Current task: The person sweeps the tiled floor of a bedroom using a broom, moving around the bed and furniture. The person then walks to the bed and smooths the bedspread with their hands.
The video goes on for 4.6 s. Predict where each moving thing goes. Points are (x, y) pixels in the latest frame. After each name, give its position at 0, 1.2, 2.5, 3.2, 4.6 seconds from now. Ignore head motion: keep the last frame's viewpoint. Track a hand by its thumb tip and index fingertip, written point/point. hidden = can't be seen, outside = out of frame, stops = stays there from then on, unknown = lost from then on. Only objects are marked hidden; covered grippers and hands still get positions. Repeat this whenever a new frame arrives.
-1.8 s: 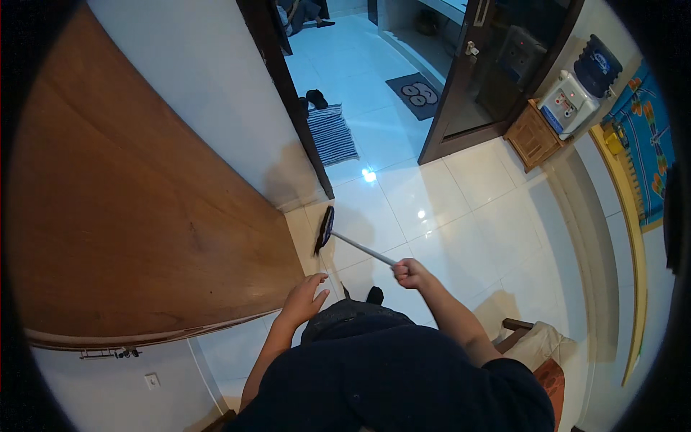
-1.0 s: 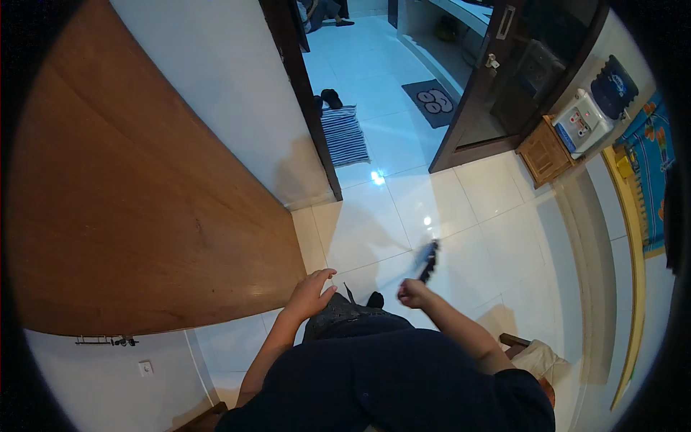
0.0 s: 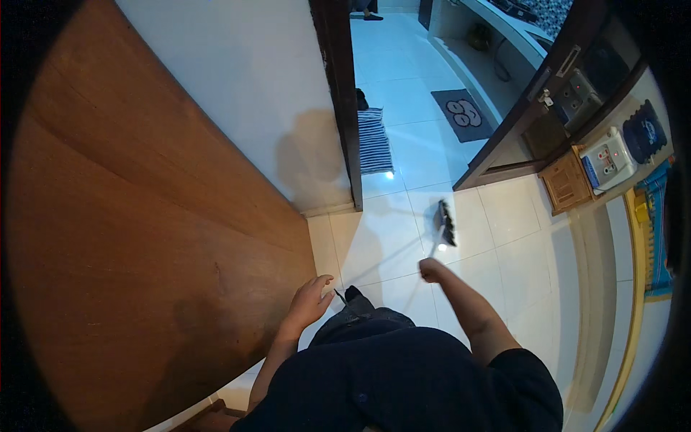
broom with black bristles and gray handle: (437, 239) (444, 189) (353, 250) (388, 340) (362, 253)
left hand: (333, 293)/(331, 280) (357, 266)/(348, 254) (360, 328)/(348, 320) (365, 342)/(353, 334) (369, 365)/(357, 357)
right hand: (425, 277)/(426, 277) (444, 215)/(447, 212) (377, 262)/(385, 259) (415, 307)/(418, 306) (407, 261)/(409, 257)

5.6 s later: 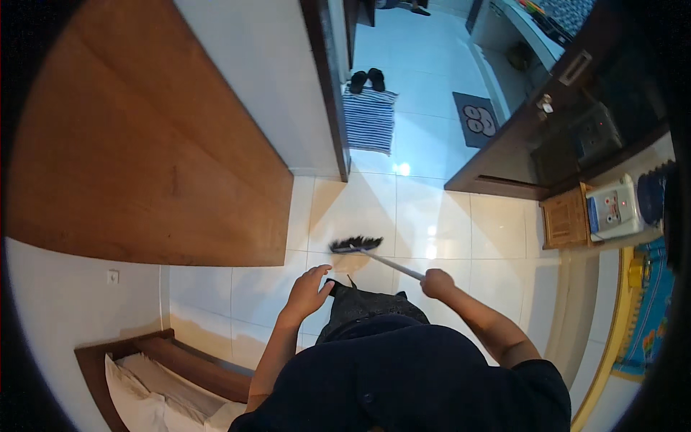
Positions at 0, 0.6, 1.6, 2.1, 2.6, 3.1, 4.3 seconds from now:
broom with black bristles and gray handle: (382, 260) (449, 274) (525, 270) (551, 337) (563, 313) (587, 306) (579, 232)
left hand: (332, 284)/(330, 269) (432, 300)/(435, 286) (540, 274)/(543, 267) (559, 260)/(561, 254) (588, 273)/(589, 267) (588, 276)/(589, 269) (577, 240)/(575, 232)
right hand: (424, 283)/(429, 282) (475, 329)/(479, 330) (515, 312)/(517, 317) (536, 359)/(538, 362) (555, 317)/(557, 321) (581, 332)/(581, 334) (594, 263)/(594, 264)

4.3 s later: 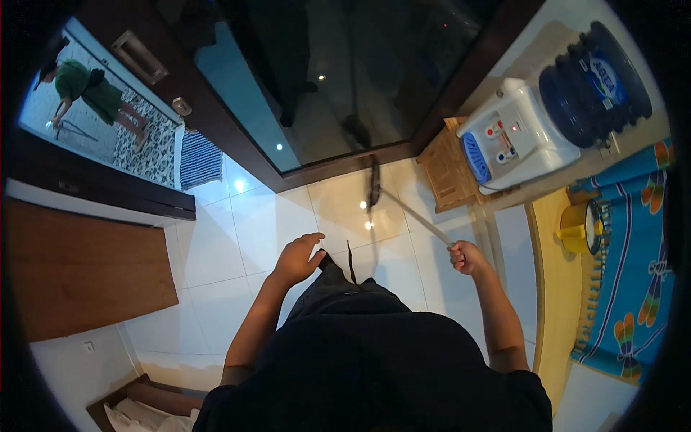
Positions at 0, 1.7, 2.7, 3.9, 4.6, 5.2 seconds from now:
broom with black bristles and gray handle: (404, 207) (251, 295) (186, 272) (153, 257) (196, 322) (157, 283)
left hand: (323, 253)/(322, 237) (268, 355)/(258, 350) (207, 359)/(202, 358) (158, 331)/(155, 334) (161, 338)/(160, 342) (179, 361)/(179, 365)
right hand: (453, 248)/(454, 249) (273, 286)/(276, 281) (187, 267)/(187, 262) (150, 227)/(151, 224) (186, 302)/(187, 299) (159, 257)/(160, 252)

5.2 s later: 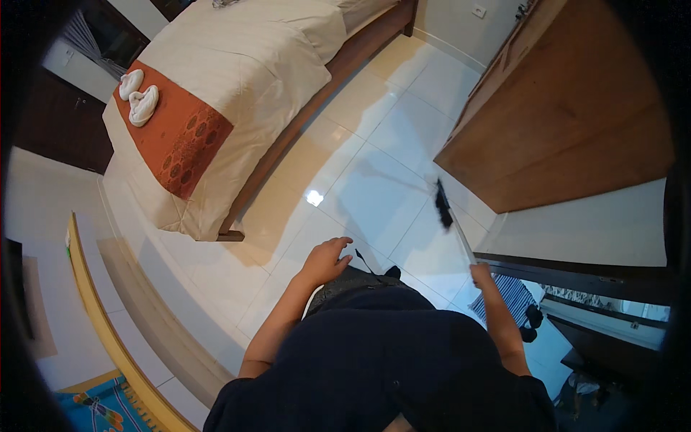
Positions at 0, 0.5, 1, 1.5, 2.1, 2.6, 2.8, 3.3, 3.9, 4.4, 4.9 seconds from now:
broom with black bristles and gray handle: (457, 228) (303, 237) (285, 192) (404, 190) (286, 163) (426, 167) (443, 170) (333, 91) (402, 97) (373, 46) (447, 62)
left hand: (350, 257)/(350, 241) (286, 239)/(286, 225) (249, 236)/(248, 224) (267, 204)/(269, 192) (281, 160)/(282, 150) (330, 110)/(334, 102) (344, 99)/(349, 92) (321, 61)/(327, 55) (318, 47)/(324, 43) (344, 28)/(348, 27) (394, 7)/(397, 7)
right hand: (469, 266)/(470, 272) (355, 251)/(353, 258) (318, 208)/(317, 215) (403, 224)/(402, 231) (306, 172)/(306, 177) (451, 210)/(446, 216) (441, 201)/(439, 204) (351, 108)/(349, 112) (398, 120)/(397, 126) (380, 61)/(379, 62) (438, 74)/(440, 82)

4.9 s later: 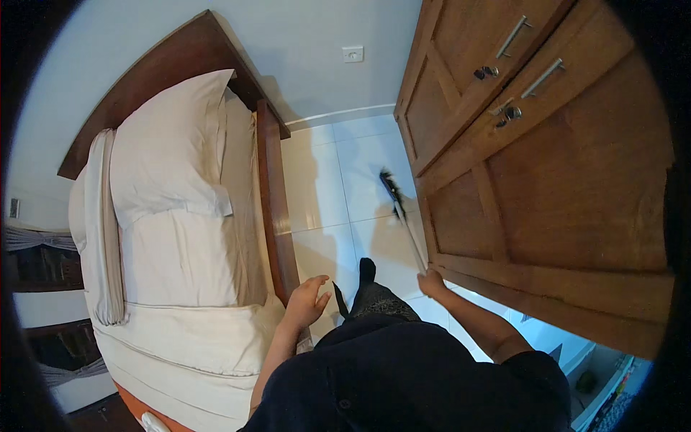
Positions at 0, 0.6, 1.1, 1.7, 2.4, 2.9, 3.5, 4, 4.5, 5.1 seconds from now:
broom with black bristles and gray handle: (407, 228) (310, 202) (393, 166) (412, 289) (404, 262) (438, 337) (429, 304) (432, 359) (395, 377) (510, 323)
left hand: (329, 294)/(325, 279) (315, 289)/(310, 278) (315, 290)/(311, 277) (332, 328)/(334, 314) (352, 378)/(352, 366) (409, 397)/(410, 386) (399, 423)/(397, 415) outside outside (475, 423)/(475, 417)
right hand: (418, 274)/(424, 275) (337, 200)/(339, 205) (413, 196)/(410, 205) (426, 340)/(421, 351) (423, 311)/(420, 320) (463, 378)/(464, 384) (448, 352)/(447, 357) (462, 403)/(462, 405) (439, 397)/(446, 393) (534, 362)/(536, 358)

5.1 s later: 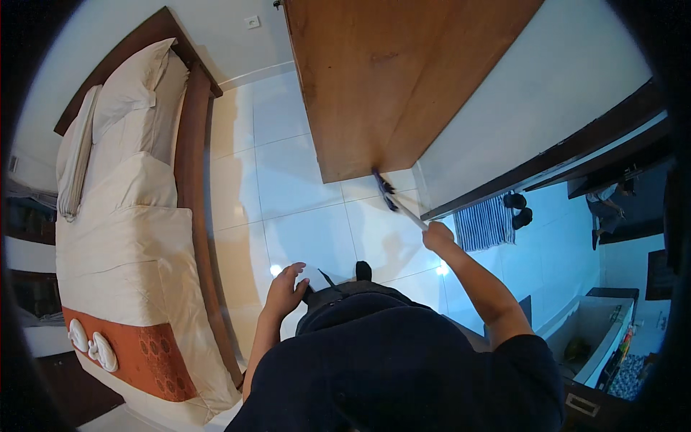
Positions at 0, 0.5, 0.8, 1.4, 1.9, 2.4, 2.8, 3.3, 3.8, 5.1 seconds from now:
broom with black bristles and gray handle: (403, 208) (370, 256) (413, 203) (427, 210) (434, 180) (432, 164) (430, 158) (430, 158) hidden hidden
left hand: (306, 280)/(302, 266) (348, 258)/(344, 243) (345, 263)/(341, 249) (355, 253)/(351, 238) (342, 263)/(336, 249) (331, 282)/(323, 269) (310, 324)/(300, 315) (290, 427)/(278, 424) outside outside
right hand: (428, 233)/(433, 231) (432, 252)/(437, 250) (461, 205)/(463, 204) (476, 190)/(477, 187) (476, 155)/(478, 150) (453, 135)/(453, 129) (346, 275)/(340, 267) (294, 371)/(281, 360) outside outside/(151, 425)

